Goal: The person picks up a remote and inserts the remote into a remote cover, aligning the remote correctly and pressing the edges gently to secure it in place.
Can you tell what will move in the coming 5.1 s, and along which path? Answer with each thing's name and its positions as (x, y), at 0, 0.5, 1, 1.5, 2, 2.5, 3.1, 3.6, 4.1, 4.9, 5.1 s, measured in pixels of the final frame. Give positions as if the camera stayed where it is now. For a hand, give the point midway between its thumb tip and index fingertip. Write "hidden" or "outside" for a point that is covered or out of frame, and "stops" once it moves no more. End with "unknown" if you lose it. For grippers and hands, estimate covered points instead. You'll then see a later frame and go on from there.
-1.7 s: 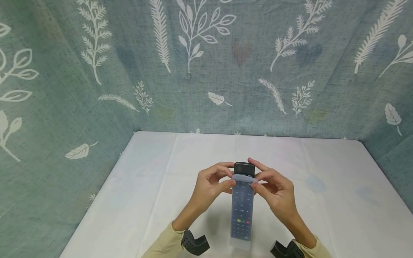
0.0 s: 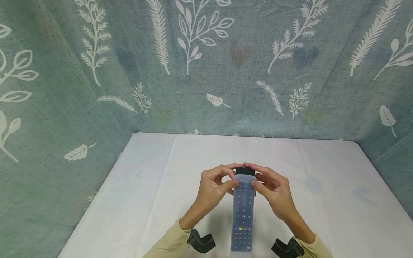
black remote control: (243, 209) (244, 210) (243, 210) (239, 204) (243, 208) (241, 209) (246, 213) (253, 207) (251, 211) (246, 218) (245, 217)
translucent silicone remote cover: (243, 217) (244, 217) (241, 217) (237, 211) (242, 216) (237, 218) (244, 222) (254, 216) (253, 219) (247, 226) (245, 226)
left hand: (230, 181) (231, 184) (236, 179) (233, 178) (230, 186) (236, 182) (239, 185) (233, 188) (228, 200) (225, 192) (224, 192)
right hand: (243, 174) (241, 179) (248, 183) (244, 179) (247, 189) (250, 189) (250, 181) (253, 179) (249, 184) (243, 195) (244, 191)

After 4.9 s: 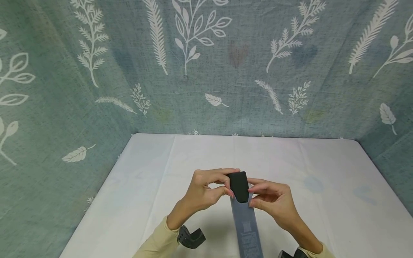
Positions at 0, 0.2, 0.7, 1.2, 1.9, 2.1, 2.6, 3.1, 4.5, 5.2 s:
black remote control: (245, 219) (244, 218) (244, 218) (243, 220) (242, 223) (240, 223) (246, 212) (238, 210) (244, 210) (247, 218)
translucent silicone remote cover: (246, 226) (244, 226) (244, 227) (244, 228) (242, 230) (240, 230) (247, 222) (237, 219) (245, 217) (247, 223)
left hand: (224, 192) (223, 192) (224, 197) (224, 198) (225, 197) (224, 197) (229, 189) (235, 188) (227, 182) (232, 189)
right hand: (242, 196) (243, 191) (244, 189) (246, 197) (244, 193) (243, 193) (244, 186) (238, 188) (244, 183) (247, 177)

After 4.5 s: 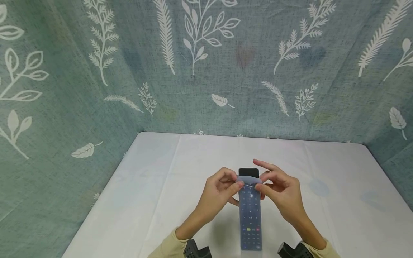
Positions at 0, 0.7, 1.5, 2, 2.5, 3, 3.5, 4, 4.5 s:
black remote control: (250, 210) (253, 218) (251, 206) (248, 209) (242, 213) (248, 208) (246, 209) (246, 196) (247, 196)
translucent silicone remote cover: (250, 217) (252, 223) (251, 213) (249, 215) (242, 216) (248, 214) (245, 215) (245, 199) (247, 198)
left hand: (233, 182) (237, 189) (233, 178) (231, 181) (233, 176) (234, 184) (233, 181) (233, 163) (232, 159)
right hand: (249, 183) (253, 177) (249, 178) (247, 181) (247, 184) (249, 184) (249, 175) (250, 162) (251, 159)

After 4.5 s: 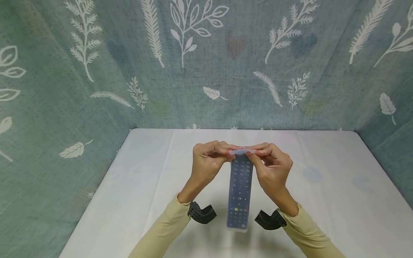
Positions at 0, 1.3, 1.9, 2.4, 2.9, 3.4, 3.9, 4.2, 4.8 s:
black remote control: (240, 190) (244, 192) (245, 194) (244, 196) (243, 179) (239, 183) (243, 190) (243, 195) (241, 209)
translucent silicone remote cover: (240, 191) (244, 195) (245, 194) (244, 196) (243, 181) (239, 187) (243, 193) (243, 198) (240, 214)
left hand: (224, 153) (227, 165) (229, 157) (229, 155) (227, 153) (229, 163) (228, 161) (229, 165) (227, 180)
right hand: (243, 152) (245, 158) (246, 153) (248, 153) (241, 148) (235, 160) (241, 162) (246, 161) (251, 177)

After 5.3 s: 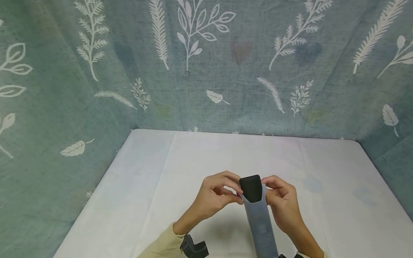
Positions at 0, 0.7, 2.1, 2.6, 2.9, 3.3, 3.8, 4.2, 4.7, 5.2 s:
black remote control: (259, 219) (246, 224) (239, 215) (244, 207) (243, 205) (243, 198) (245, 193) (239, 198) (237, 199) (240, 201)
translucent silicone remote cover: (259, 224) (245, 229) (239, 219) (243, 210) (242, 208) (242, 200) (244, 195) (239, 200) (237, 201) (240, 203)
left hand: (233, 197) (230, 198) (233, 188) (234, 191) (233, 190) (236, 187) (239, 179) (236, 178) (233, 180) (234, 181)
right hand: (253, 188) (246, 187) (248, 190) (245, 198) (246, 195) (248, 185) (249, 174) (246, 170) (242, 176) (240, 179)

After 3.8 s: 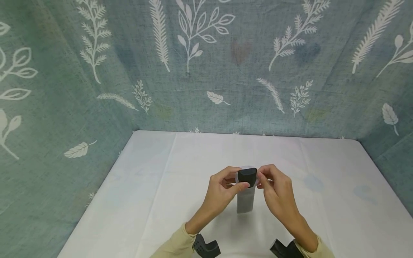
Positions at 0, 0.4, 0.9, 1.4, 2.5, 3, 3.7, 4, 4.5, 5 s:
black remote control: (246, 192) (240, 197) (238, 198) (241, 201) (245, 201) (248, 201) (240, 197) (239, 194) (239, 192) (235, 199)
translucent silicone remote cover: (245, 194) (240, 199) (238, 200) (241, 202) (246, 202) (249, 202) (240, 198) (238, 195) (239, 193) (235, 199)
left hand: (240, 178) (237, 178) (234, 179) (235, 181) (227, 183) (228, 185) (226, 179) (226, 178) (226, 176) (227, 181)
right hand: (250, 173) (246, 169) (243, 175) (240, 178) (240, 182) (240, 182) (238, 183) (237, 181) (236, 179) (234, 180)

